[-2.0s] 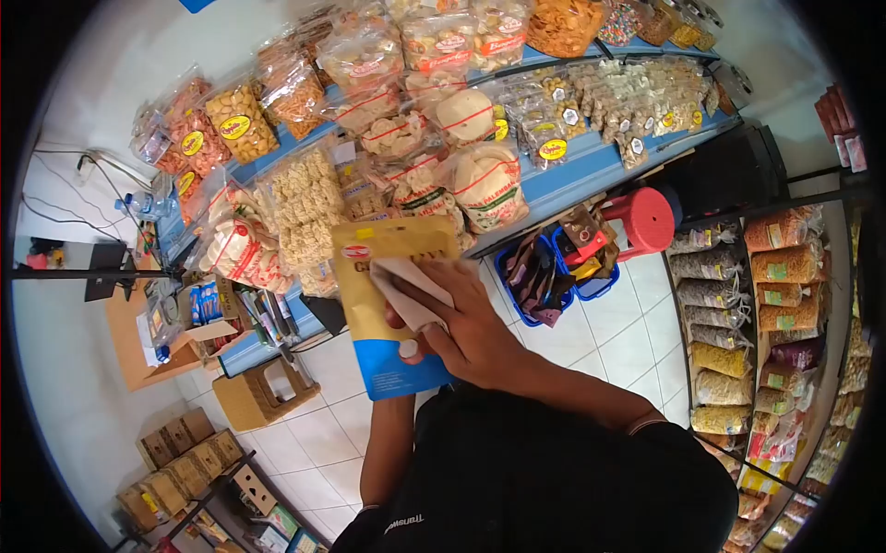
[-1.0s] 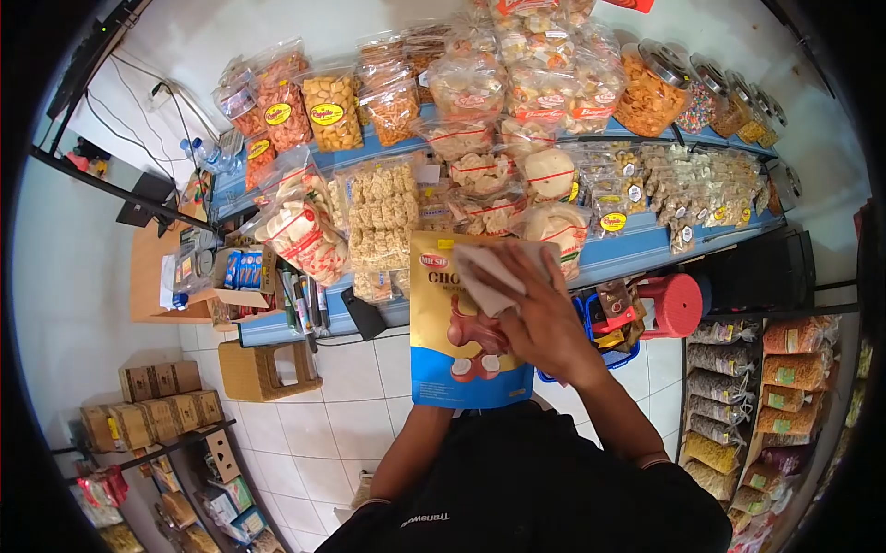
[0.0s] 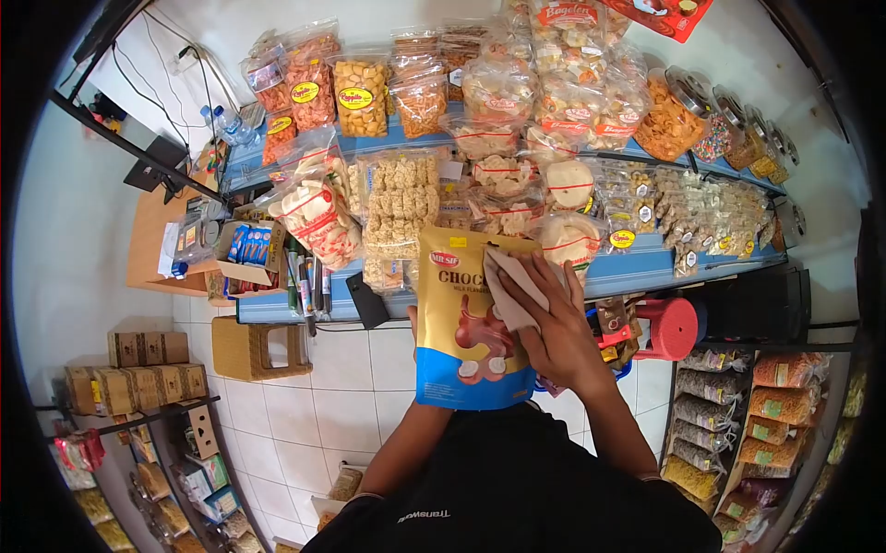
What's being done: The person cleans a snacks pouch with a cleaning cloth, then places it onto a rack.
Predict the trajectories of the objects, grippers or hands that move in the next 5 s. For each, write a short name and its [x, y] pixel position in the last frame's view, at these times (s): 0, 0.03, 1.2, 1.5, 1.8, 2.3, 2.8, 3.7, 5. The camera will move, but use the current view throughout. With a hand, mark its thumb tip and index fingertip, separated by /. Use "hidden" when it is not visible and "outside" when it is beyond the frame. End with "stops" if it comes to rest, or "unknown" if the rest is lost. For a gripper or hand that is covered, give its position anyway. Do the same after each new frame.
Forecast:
gold and blue Choco Lava pouch: [476, 321] [476, 320] [382, 321] [354, 307] [352, 295] [374, 273] [378, 274] [375, 297] [414, 322]
pale grey cleaning cloth: [522, 288] [518, 286] [365, 296] [393, 302] [402, 319] [426, 313] [442, 344] [390, 269] [352, 277]
left hand: [402, 306]/[455, 275] [401, 307]/[454, 277] [353, 318]/[371, 287] [316, 306]/[340, 278] [325, 292]/[356, 267] [362, 282]/[323, 259] [311, 286]/[352, 255] [351, 300]/[385, 269] [386, 305]/[412, 285]
right hand: [523, 326]/[506, 276] [518, 325]/[500, 276] [376, 326]/[345, 289] [415, 328]/[378, 295] [407, 332]/[380, 305] [391, 367]/[409, 302] [467, 314]/[463, 289] [376, 309]/[361, 262] [352, 316]/[324, 281]

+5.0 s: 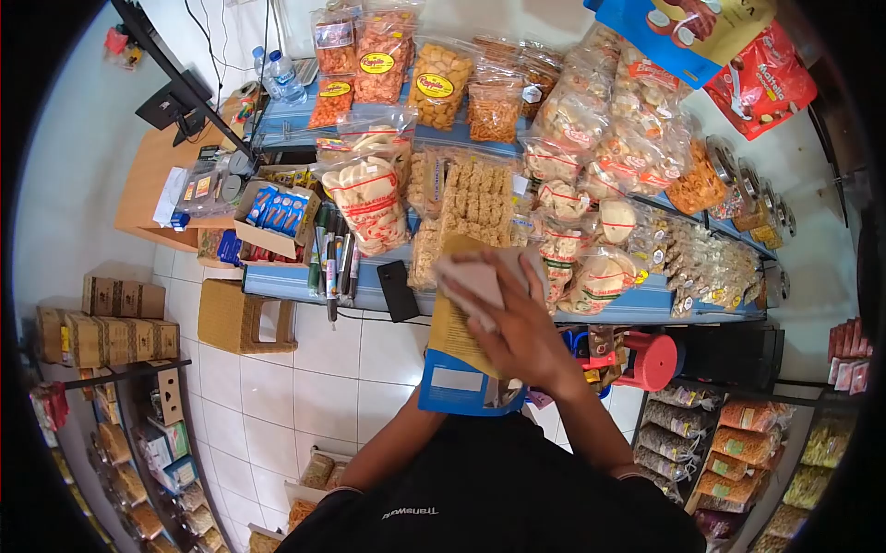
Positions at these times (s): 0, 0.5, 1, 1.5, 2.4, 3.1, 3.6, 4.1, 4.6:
gold and blue Choco Lava pouch: [479, 328] [443, 301] [500, 223] [752, 97] [728, 65] [695, 22] [690, 15] [680, 9] [680, 9]
pale grey cleaning cloth: [483, 283] [501, 323] [582, 313] [715, 227] [719, 196] [672, 122] [672, 123] [674, 209] [593, 416]
left hand: [452, 306]/[482, 291] [447, 280]/[470, 267] [470, 224]/[505, 185] [748, 82]/outside [745, 52]/outside [664, 5]/outside [656, 9]/outside [630, 48]/[626, 20] [626, 386]/[623, 386]
right hand: [474, 322]/[449, 282] [500, 355]/[477, 320] [569, 361]/[564, 296] [749, 187]/[752, 159] [755, 146]/[751, 120] [721, 87]/[711, 73] [716, 90]/[701, 75] [694, 200]/[683, 179] [602, 404]/[598, 401]

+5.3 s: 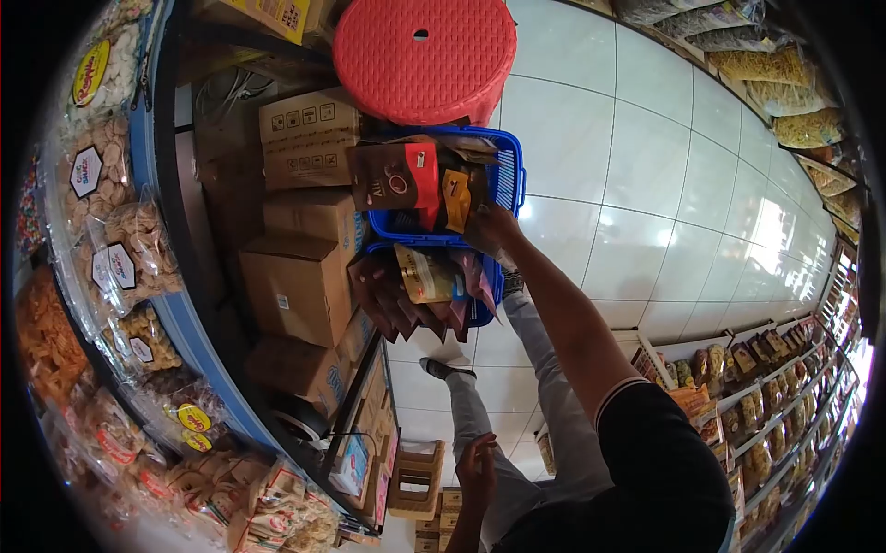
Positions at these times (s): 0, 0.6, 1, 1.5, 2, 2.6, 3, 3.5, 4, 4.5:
gold and blue Choco Lava pouch: [479, 191] [490, 211] [488, 215] outside outside outside outside outside outside outside
pale grey cleaning cloth: [490, 235] [510, 254] [504, 244] [456, 525] outside outside outside outside outside outside
left hand: [487, 450]/[490, 437] [481, 450]/[484, 439] [477, 454]/[478, 444] [418, 504]/[389, 488] outside outside outside outside stops
right hand: [473, 214]/[482, 209] [501, 226]/[507, 228] [500, 219]/[503, 223] [438, 520]/[428, 508] outside outside outside outside outside outside

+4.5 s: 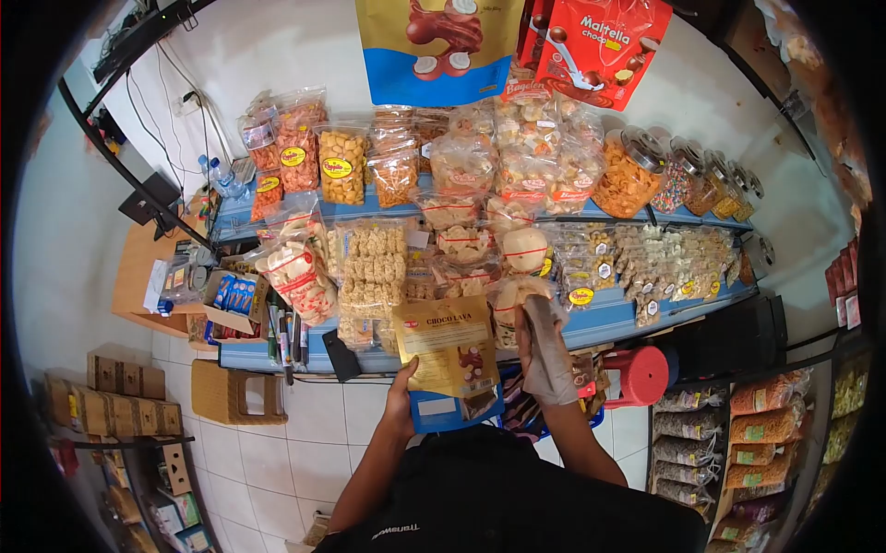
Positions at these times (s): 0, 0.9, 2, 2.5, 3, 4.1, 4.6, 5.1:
gold and blue Choco Lava pouch: [448, 362] [433, 354] [350, 364] [371, 358] [333, 362] [325, 343] [337, 355] [316, 360]
pale grey cleaning cloth: [547, 353] [520, 328] [317, 334] [306, 382] [333, 322] [349, 400] [360, 314] [305, 331]
left hand: [413, 357]/[438, 354] [369, 357]/[409, 338] [313, 343]/[350, 319] [349, 368]/[373, 350] [304, 348]/[335, 325] [314, 339]/[345, 324] [313, 341]/[347, 330] [287, 351]/[313, 328]
right hand: [559, 314]/[532, 304] [514, 353]/[510, 313] [321, 360]/[305, 334] [312, 417]/[284, 393] [339, 346]/[319, 319] [371, 434]/[325, 420] [361, 346]/[346, 309] [308, 368]/[287, 332]

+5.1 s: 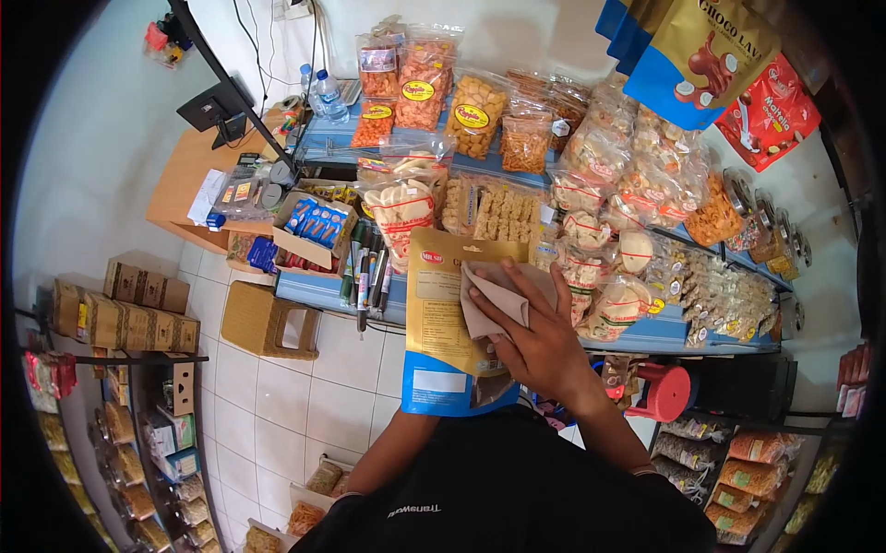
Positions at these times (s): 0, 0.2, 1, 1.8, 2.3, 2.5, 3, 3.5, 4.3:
gold and blue Choco Lava pouch: [465, 324] [471, 326] [470, 327] hidden hidden hidden [537, 373] [548, 366] [543, 354]
pale grey cleaning cloth: [501, 297] [507, 271] [467, 349] [547, 352] [610, 355] [607, 352] [567, 428] [586, 407] [603, 396]
left hand: [434, 308]/[462, 287] [436, 306]/[460, 286] [429, 332]/[464, 309] unknown
right hand: [492, 338]/[478, 295] [497, 308]/[490, 267] [465, 390]/[435, 365] [556, 375]/[531, 358] [603, 381]/[599, 348] [603, 380]/[594, 348] [565, 454]/[547, 440] [580, 421]/[576, 403] [615, 375]/[598, 358]

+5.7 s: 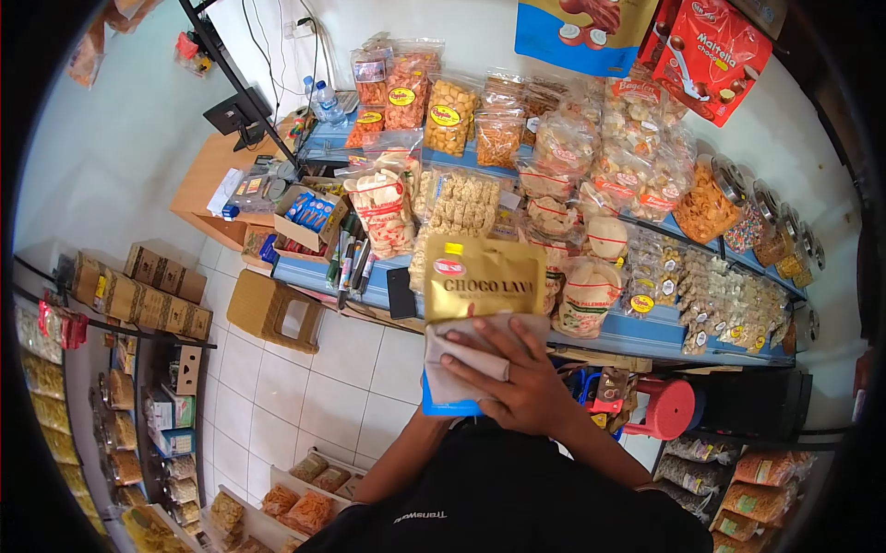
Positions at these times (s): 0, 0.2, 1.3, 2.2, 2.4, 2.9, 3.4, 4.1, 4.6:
gold and blue Choco Lava pouch: [483, 325] [488, 339] [485, 335] [461, 334] [448, 322] [467, 336] [476, 340] [480, 343] [456, 316]
pale grey cleaning cloth: [475, 359] [499, 333] [459, 377] [518, 330] [505, 383] [526, 336] [493, 360] [483, 300] [442, 374]
left hand: [470, 341]/[481, 316] [443, 354]/[473, 313] [431, 335]/[473, 309] [424, 314]/[469, 297] [429, 304]/[469, 289] [437, 315]/[477, 307] [410, 323]/[472, 303] [418, 322]/[473, 298] [398, 297]/[453, 280]
right hand: [475, 400]/[452, 360] [485, 382]/[469, 338] [465, 418]/[433, 387] [522, 364]/[504, 330] [514, 411]/[496, 384] [526, 365]/[523, 333] [498, 396]/[488, 357] [488, 337]/[477, 292] [448, 419]/[414, 390]

